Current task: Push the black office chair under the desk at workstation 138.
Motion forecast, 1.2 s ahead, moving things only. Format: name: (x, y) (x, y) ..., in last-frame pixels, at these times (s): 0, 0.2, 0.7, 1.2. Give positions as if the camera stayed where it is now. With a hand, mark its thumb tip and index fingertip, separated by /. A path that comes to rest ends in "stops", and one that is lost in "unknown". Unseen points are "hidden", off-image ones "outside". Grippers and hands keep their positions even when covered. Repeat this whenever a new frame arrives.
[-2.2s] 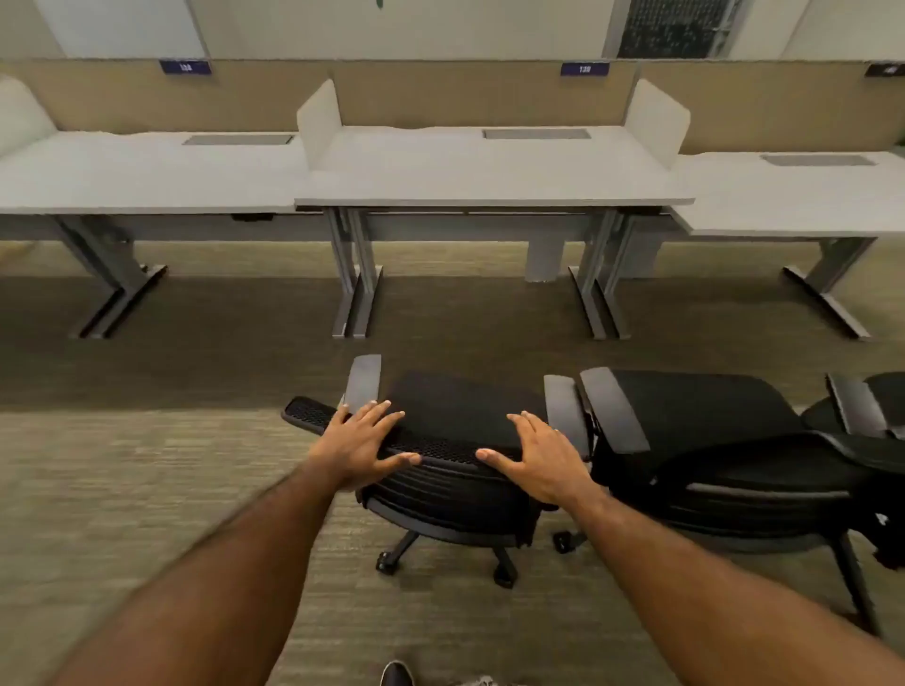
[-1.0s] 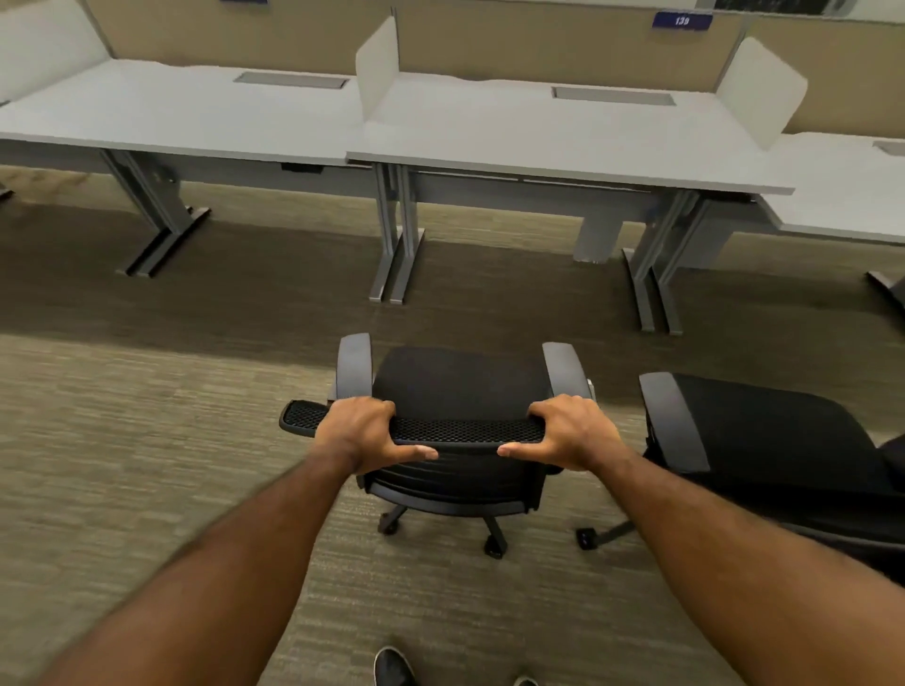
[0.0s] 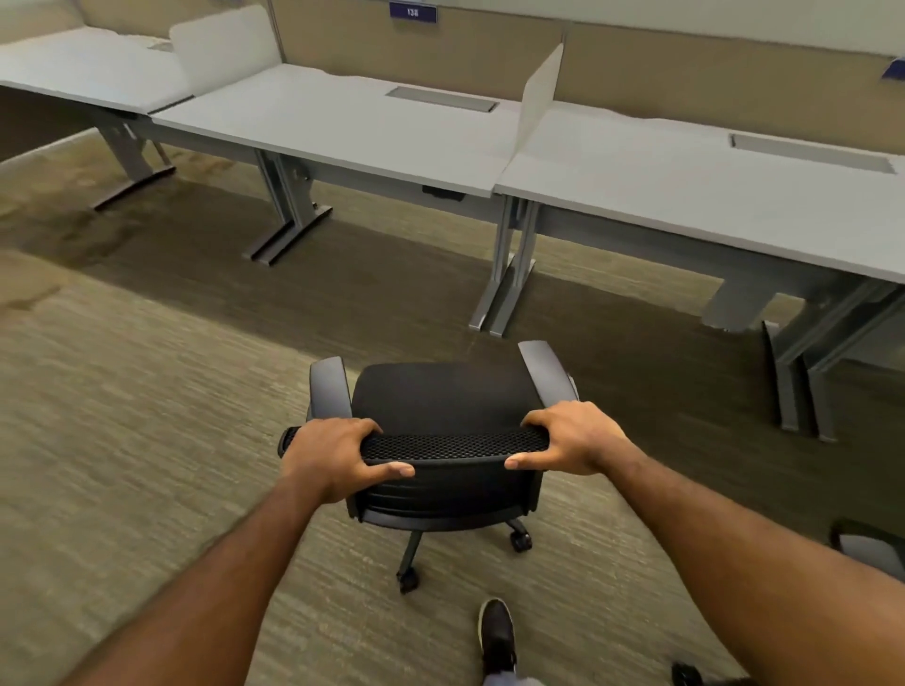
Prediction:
black office chair: (443, 446) (430, 392) (404, 300) (346, 234)
left hand: (410, 467)/(380, 435) (398, 403)/(369, 387) (377, 303)/(349, 306) (324, 232)/(307, 239)
right hand: (503, 462)/(521, 428) (481, 397)/(498, 376) (440, 296)/(452, 287) (376, 230)/(397, 230)

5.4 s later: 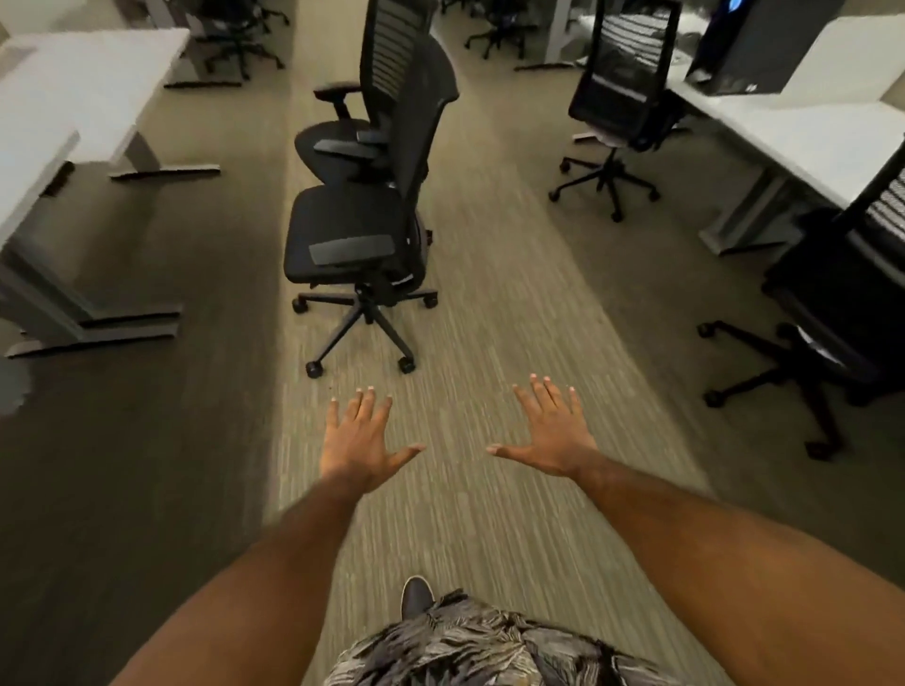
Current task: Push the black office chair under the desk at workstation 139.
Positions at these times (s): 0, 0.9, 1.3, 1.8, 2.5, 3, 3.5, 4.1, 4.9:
black office chair: (371, 226) (371, 226) (371, 226) (371, 226) (476, 54) (471, 51) (440, 58) (375, 105) (220, 149)
left hand: (421, 440)/(386, 392) (542, 188)/(513, 166) (513, 87)/(482, 71) (461, 63)/(420, 65) (462, 71)/(444, 105) (452, 71)/(434, 110) (428, 76)/(419, 115) (360, 113)/(348, 155) (189, 168)/(161, 222)
right hand: (489, 448)/(519, 382) (561, 188)/(566, 173) (516, 94)/(512, 86) (439, 54)/(427, 40) (443, 52)/(429, 77) (425, 54)/(420, 70) (392, 59)/(384, 76) (322, 98)/(316, 112) (173, 140)/(180, 156)

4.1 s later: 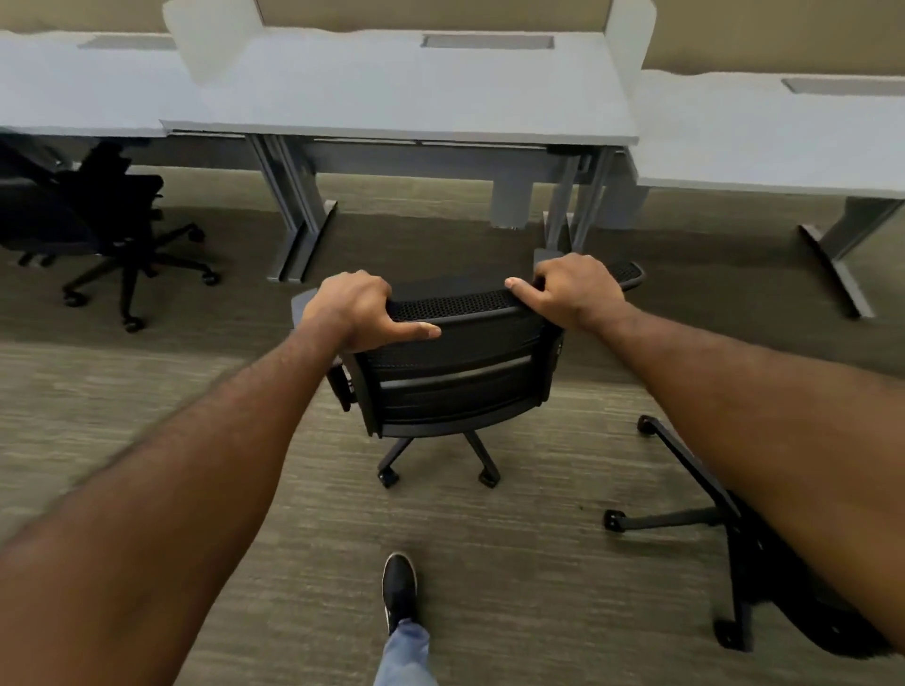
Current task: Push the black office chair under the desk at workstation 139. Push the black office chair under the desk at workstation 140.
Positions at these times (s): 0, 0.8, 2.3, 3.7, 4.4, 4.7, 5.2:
black office chair: (452, 354) (415, 276) (413, 220) (425, 215) stops
left hand: (435, 329)/(375, 321) (331, 166)/(312, 174) (352, 89)/(358, 77) (545, 464)/(604, 417) outside/(904, 631) outside outside
right hand: (498, 280)/(536, 294) (402, 154)/(444, 178) (402, 80)/(434, 79) (571, 561)/(676, 614) outside outside outside

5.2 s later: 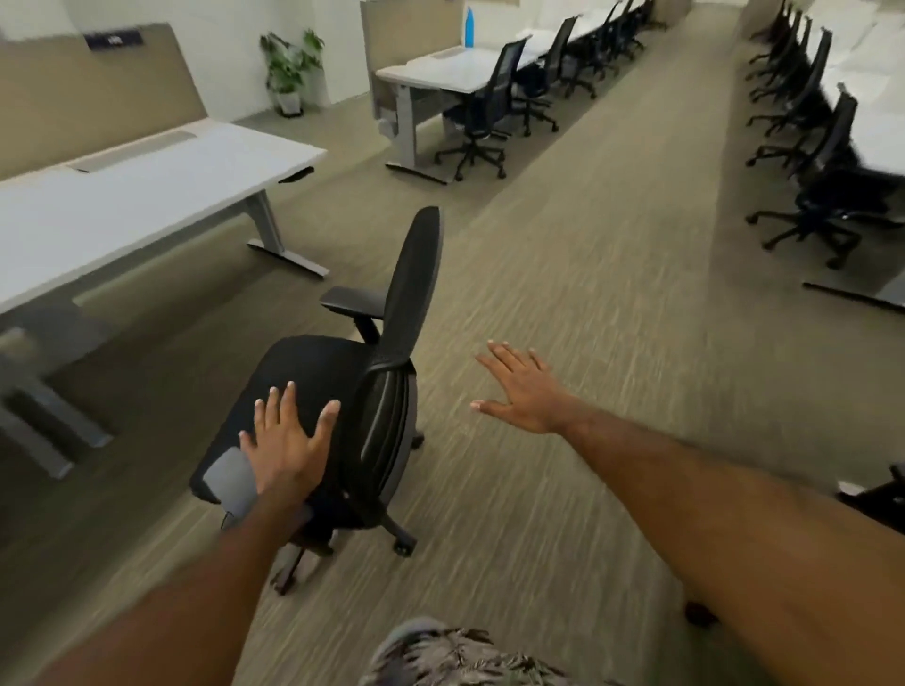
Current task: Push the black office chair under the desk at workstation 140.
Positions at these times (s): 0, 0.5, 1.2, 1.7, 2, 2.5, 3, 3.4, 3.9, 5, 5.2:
black office chair: (339, 410) (339, 410) (348, 406) (326, 387) (293, 366) (260, 328) (241, 293) (231, 274) (222, 264) (210, 253) (214, 343)
left hand: (328, 395)/(287, 380) (354, 261)/(302, 259) (447, 283)/(400, 322) (387, 265)/(343, 294) (317, 253)/(274, 278) (237, 216)/(198, 242) (218, 173)/(183, 197) (203, 154)/(172, 179) (187, 144)/(159, 171) (172, 133)/(139, 155) (144, 119)/(100, 123)
right hand: (471, 394)/(477, 344) (424, 252)/(417, 217) (410, 244)/(428, 250) (368, 233)/(387, 237) (319, 222)/(344, 230) (264, 192)/(284, 207) (237, 155)/(254, 173) (224, 140)/(244, 157) (209, 133)/(230, 149) (194, 120)/(213, 134) (173, 104)/(177, 103)

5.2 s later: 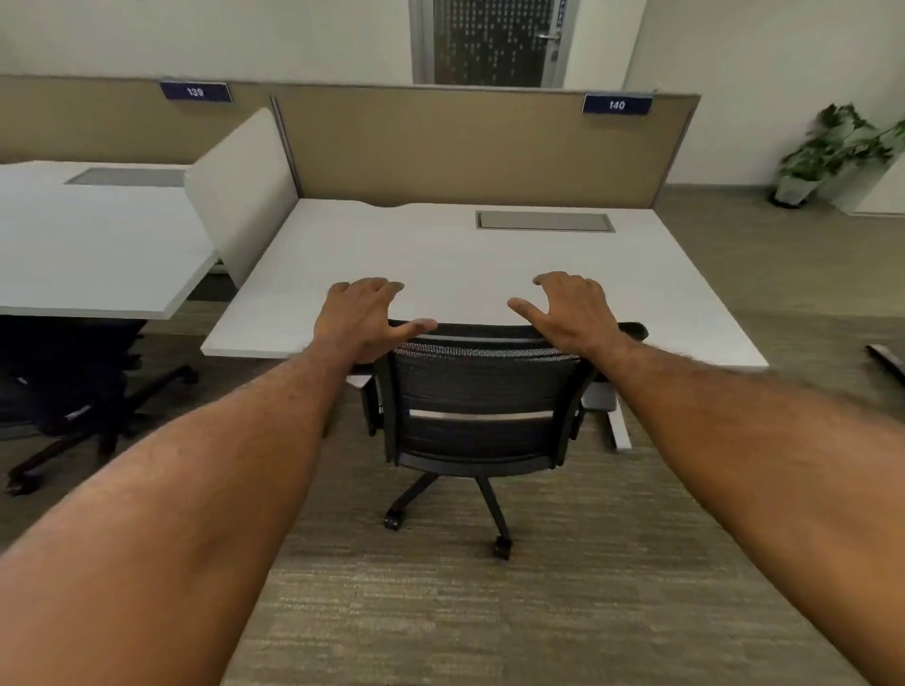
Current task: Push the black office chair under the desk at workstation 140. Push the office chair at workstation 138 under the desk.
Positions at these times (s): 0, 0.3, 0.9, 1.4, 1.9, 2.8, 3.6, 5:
left hand: (428, 319)/(393, 282) (292, 270)/(243, 211) outside outside outside outside outside outside
right hand: (509, 296)/(534, 280) (400, 240)/(430, 202) outside outside outside outside outside outside

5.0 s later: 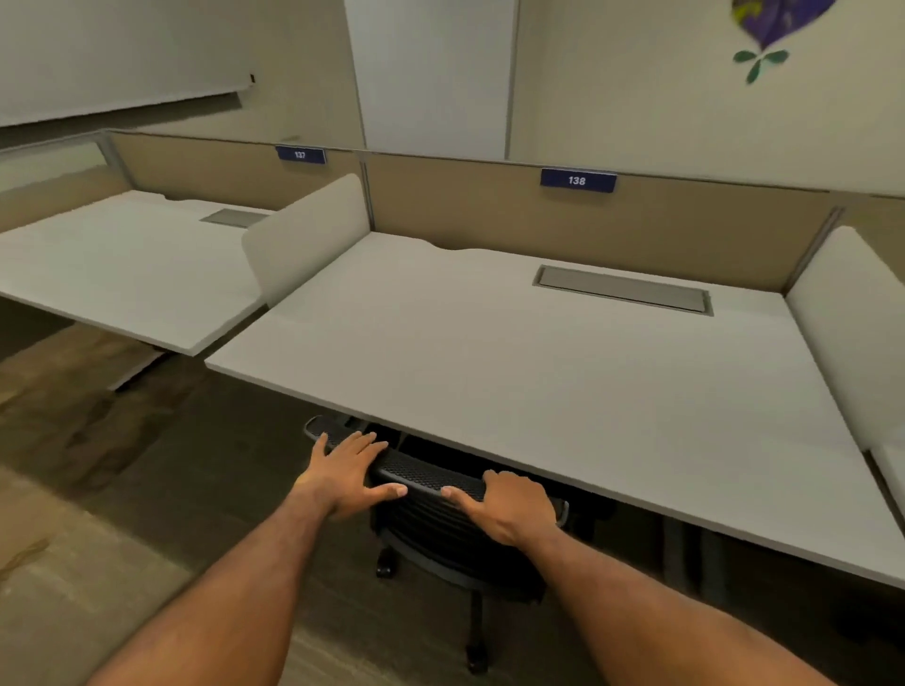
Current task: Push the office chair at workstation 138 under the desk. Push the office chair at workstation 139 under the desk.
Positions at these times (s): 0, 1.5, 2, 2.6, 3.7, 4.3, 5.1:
black office chair: (452, 523) (470, 507) (441, 456) stops
left hand: (402, 482)/(383, 438) (455, 450)/(454, 397) (655, 531)/(661, 428) outside outside unknown
right hand: (442, 490)/(487, 491) (491, 448)/(531, 435) (719, 559)/(800, 501) outside outside unknown

